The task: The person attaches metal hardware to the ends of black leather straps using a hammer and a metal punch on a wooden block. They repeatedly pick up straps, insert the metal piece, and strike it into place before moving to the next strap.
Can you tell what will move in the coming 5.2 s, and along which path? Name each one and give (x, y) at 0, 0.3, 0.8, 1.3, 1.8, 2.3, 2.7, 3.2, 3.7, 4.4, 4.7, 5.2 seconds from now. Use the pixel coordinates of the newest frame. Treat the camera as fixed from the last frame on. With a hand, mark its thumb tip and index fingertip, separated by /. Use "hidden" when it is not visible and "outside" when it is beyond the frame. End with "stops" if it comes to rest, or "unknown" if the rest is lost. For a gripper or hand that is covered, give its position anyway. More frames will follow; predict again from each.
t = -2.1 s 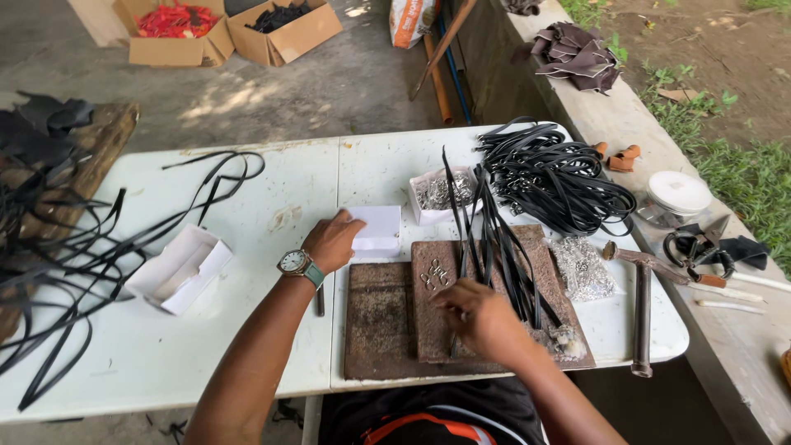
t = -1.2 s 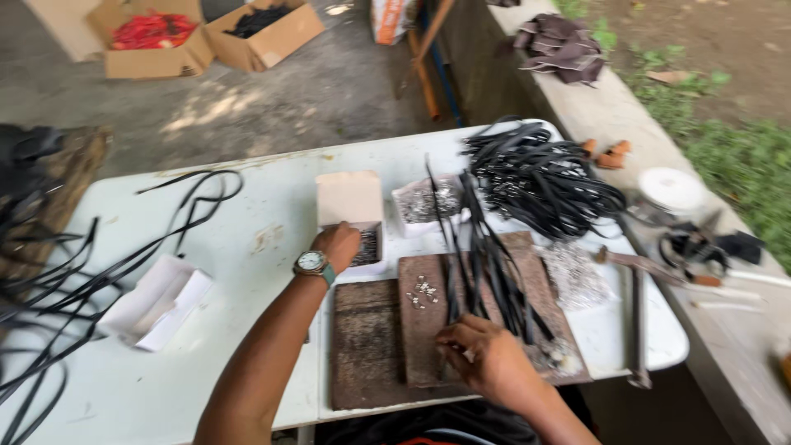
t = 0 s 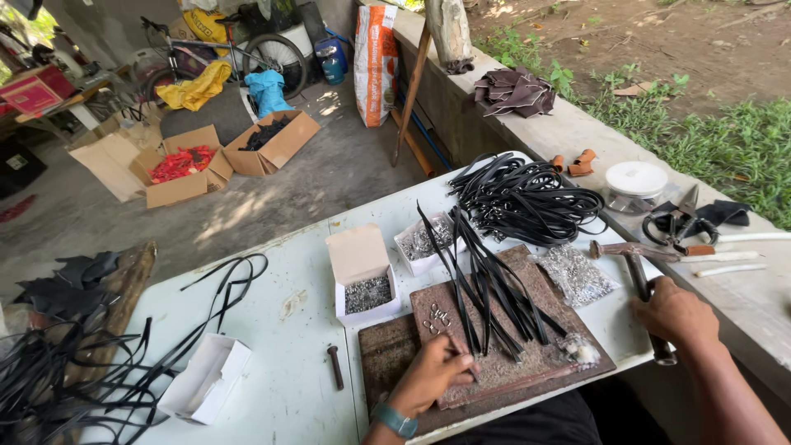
claw hammer: (643, 284) (659, 281) (671, 270) (642, 266) (609, 274) (618, 279) (614, 274) (609, 274) (606, 275) (660, 235) (608, 266) (554, 290)
thin metal punch: (461, 356) (434, 321) (459, 336) (455, 330) (481, 328) (461, 324) (467, 324) (469, 333) (473, 336) (480, 338) (480, 348) (468, 348)
left hand: (466, 352)/(463, 351) (439, 321)/(438, 319) (470, 344)/(462, 341) (465, 332)/(455, 337) (493, 337)/(481, 337) (468, 325)/(469, 325) (476, 329)/(470, 330) (481, 343)/(473, 342) (486, 348)/(476, 345) (484, 349)/(479, 342) (485, 360)/(479, 349) (478, 362)/(474, 360)
right hand: (628, 297)/(656, 291) (653, 299)/(669, 296) (649, 285)/(659, 273) (621, 283)/(629, 269) (594, 295)/(599, 278) (600, 296)/(602, 280) (598, 295)/(603, 280) (596, 301)/(602, 286) (590, 297)/(598, 284) (625, 248)/(640, 235) (603, 285)/(610, 277) (559, 320)/(566, 299)

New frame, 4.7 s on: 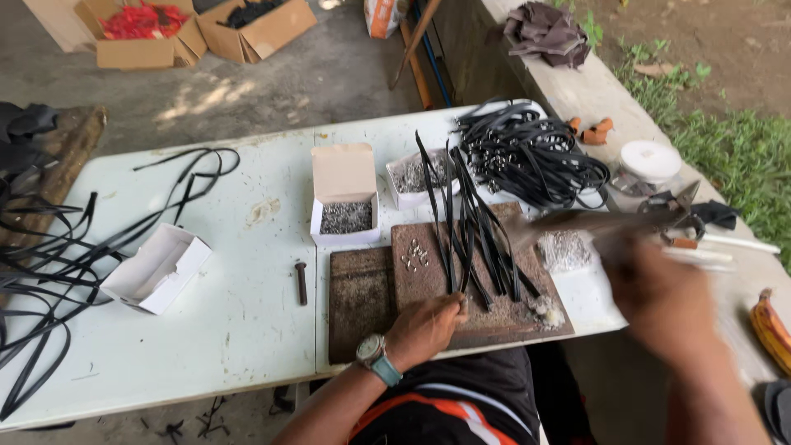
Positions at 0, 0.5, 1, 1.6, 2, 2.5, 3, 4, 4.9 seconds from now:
claw hammer: (624, 247) (553, 261) (561, 279) (567, 274) (605, 256) (517, 264) (525, 264) (585, 277) (597, 278)
thin metal punch: (461, 303) (450, 301) (421, 276) (443, 262) (442, 265) (458, 283) (456, 283) (381, 282) (419, 251)
black leather strap: (449, 232) (449, 232) (427, 219) (442, 226) stops
left hand: (464, 315)/(460, 304) (457, 316)/(453, 313) (432, 285)/(419, 282) (454, 270)/(445, 272) (456, 270)/(444, 268) (462, 289)/(458, 269) (457, 286)/(454, 276) (390, 274)/(389, 283) (435, 258)/(430, 262)
right hand: (611, 265)/(620, 259) (549, 290)/(561, 271) (550, 299)/(561, 279) (554, 294)/(570, 279) (581, 267)/(604, 264) (540, 281)/(539, 261) (537, 278)/(536, 256) (578, 285)/(581, 261) (549, 283)/(548, 258)

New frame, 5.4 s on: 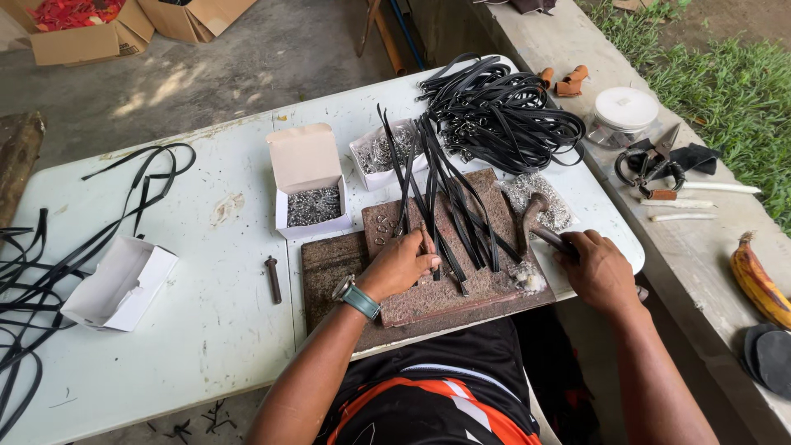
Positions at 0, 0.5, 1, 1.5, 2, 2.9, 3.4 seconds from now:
claw hammer: (560, 244) (686, 201) (523, 210) (570, 243) (598, 225) (778, 136) (609, 216)
thin metal punch: (428, 245) (429, 246) (435, 253) (410, 242) (451, 260) (471, 267) (451, 268)
left hand: (440, 255)/(430, 254) (447, 259)/(428, 258) (444, 260)/(433, 254) (423, 245)/(410, 250) (464, 265)/(454, 266) (476, 280)/(466, 272) (460, 270)/(455, 273)
right hand: (560, 257)/(567, 241) (647, 210)/(666, 216) (524, 227)/(537, 219) (548, 255)/(552, 244) (571, 241)/(578, 223) (703, 161)/(717, 153) (590, 230)/(608, 222)

